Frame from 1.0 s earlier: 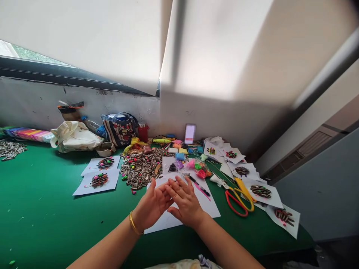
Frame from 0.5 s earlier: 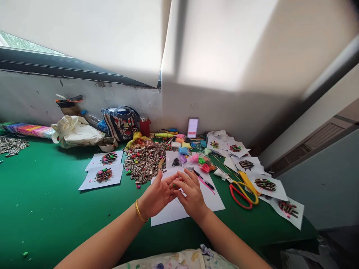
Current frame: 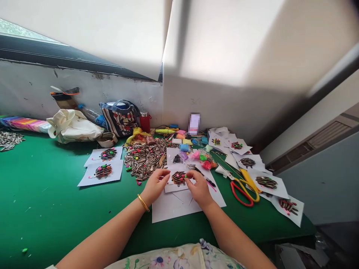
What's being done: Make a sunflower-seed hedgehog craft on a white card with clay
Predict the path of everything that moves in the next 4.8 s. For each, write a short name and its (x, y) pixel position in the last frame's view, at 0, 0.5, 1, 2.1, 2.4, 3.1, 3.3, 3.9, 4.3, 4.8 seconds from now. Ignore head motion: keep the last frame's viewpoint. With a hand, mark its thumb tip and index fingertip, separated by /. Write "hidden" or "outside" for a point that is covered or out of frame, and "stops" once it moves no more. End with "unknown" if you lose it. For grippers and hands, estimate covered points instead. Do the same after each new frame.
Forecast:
left hand: (169, 174)/(170, 172) (169, 188)/(171, 176) (169, 188)/(171, 175) (171, 191)/(170, 172) (172, 191)/(170, 172) (171, 192)/(169, 172) (171, 191)/(168, 172) (171, 192)/(169, 172) (171, 192)/(169, 172) (173, 188)/(168, 170)
right hand: (187, 177)/(186, 175) (180, 179)/(179, 177) (179, 180)/(178, 178) (199, 177)/(195, 172) (197, 177)/(193, 173) (190, 178)/(187, 173) (184, 177)/(182, 175) (194, 174)/(192, 169) (192, 177)/(190, 170) (192, 175)/(190, 166)

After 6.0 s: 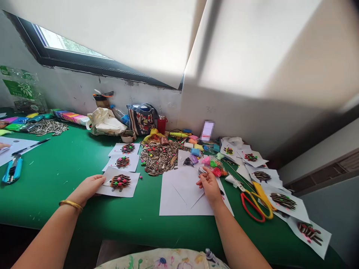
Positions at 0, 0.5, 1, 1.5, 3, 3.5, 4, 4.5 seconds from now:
white card with seed hedgehog and clay balls: (145, 181) (116, 184) (116, 183) (116, 183) (116, 183) (116, 179) (113, 171) (113, 171)
small blank white card: (189, 190) (189, 190) (189, 190) (189, 190) (189, 190) (189, 190) (189, 190) (202, 187)
right hand: (201, 175)/(203, 168) (200, 176)/(201, 169) (199, 176)/(200, 169) (198, 177)/(199, 169) (197, 178)/(197, 170) (197, 178)/(196, 170) (196, 179)/(196, 170) (200, 178)/(196, 173)

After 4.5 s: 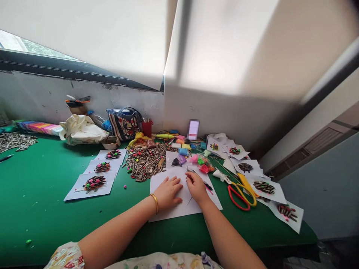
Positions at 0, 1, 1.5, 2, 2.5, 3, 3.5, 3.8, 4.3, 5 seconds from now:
black pen: (207, 185) (207, 185) (207, 185) (207, 185) (207, 185) (207, 185) (207, 185) (207, 185) (207, 185) (194, 171)
left hand: (182, 202)/(184, 189) (183, 203)/(186, 188) (183, 204)/(185, 188) (183, 203)/(185, 188) (183, 202)/(185, 187) (182, 201)/(185, 186) (181, 203)/(184, 187) (176, 196)/(180, 185) (176, 198)/(179, 183) (173, 202)/(178, 184)
right hand: (188, 178)/(185, 174) (187, 180)/(183, 172) (187, 180)/(183, 174) (187, 180)/(183, 174) (186, 180)/(182, 174) (186, 180)/(182, 174) (185, 181)/(181, 175) (184, 180)/(181, 175) (186, 181)/(181, 176) (207, 180)/(202, 173)

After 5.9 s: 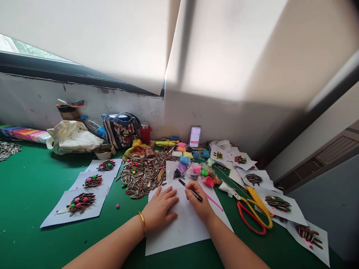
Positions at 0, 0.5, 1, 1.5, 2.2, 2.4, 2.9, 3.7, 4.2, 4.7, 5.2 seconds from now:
black pen: (191, 191) (193, 187) (196, 185) (196, 185) (195, 185) (194, 186) (195, 185) (193, 185) (195, 184) (196, 183) (198, 183)
right hand: (186, 191)/(187, 191) (195, 182)/(186, 183) (192, 182)/(190, 182) (191, 182)/(189, 183) (190, 181)/(188, 183) (191, 181)/(189, 183) (191, 182)/(188, 183) (190, 182)/(187, 183) (191, 181)/(188, 182) (189, 182)/(189, 181) (193, 180)/(193, 185)

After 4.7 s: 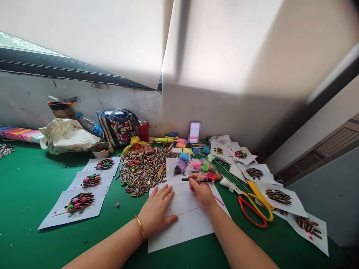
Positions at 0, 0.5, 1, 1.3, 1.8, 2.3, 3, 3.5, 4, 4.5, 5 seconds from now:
small blank white card: (183, 199) (183, 199) (183, 199) (183, 199) (179, 206) (180, 201) (177, 202) stops
black pen: (196, 179) (198, 179) (199, 179) (194, 185) (186, 196) (195, 184) (188, 198) stops
left hand: (176, 220)/(177, 194) (176, 220)/(175, 194) (175, 221)/(174, 194) (174, 210)/(175, 194) (175, 204)/(173, 204) (174, 211)/(173, 191) (172, 215)/(175, 193) stops
right hand: (190, 179)/(189, 178) (194, 177)/(193, 182) (193, 177)/(193, 181) (187, 184)/(187, 187) (178, 197)/(179, 199) (190, 181)/(189, 184) (178, 200)/(178, 201) (179, 200)/(178, 202) (180, 197)/(179, 199) (180, 196)/(179, 198) (179, 201)/(178, 202)

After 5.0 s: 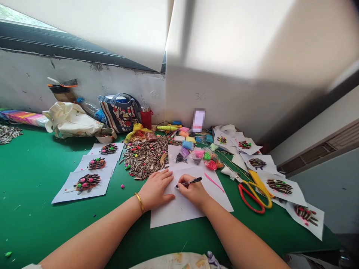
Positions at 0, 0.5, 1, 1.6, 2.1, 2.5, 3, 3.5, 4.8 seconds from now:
black pen: (189, 183) (188, 182) (191, 179) (192, 178) (191, 179) (193, 178) stops
right hand: (180, 185)/(178, 186) (180, 185)/(179, 186) (184, 182)/(183, 184) (182, 179)/(181, 180) (182, 180)/(181, 181) (184, 179)/(183, 181) (184, 179)/(183, 181) (186, 181)/(184, 183) (185, 175)/(183, 176)

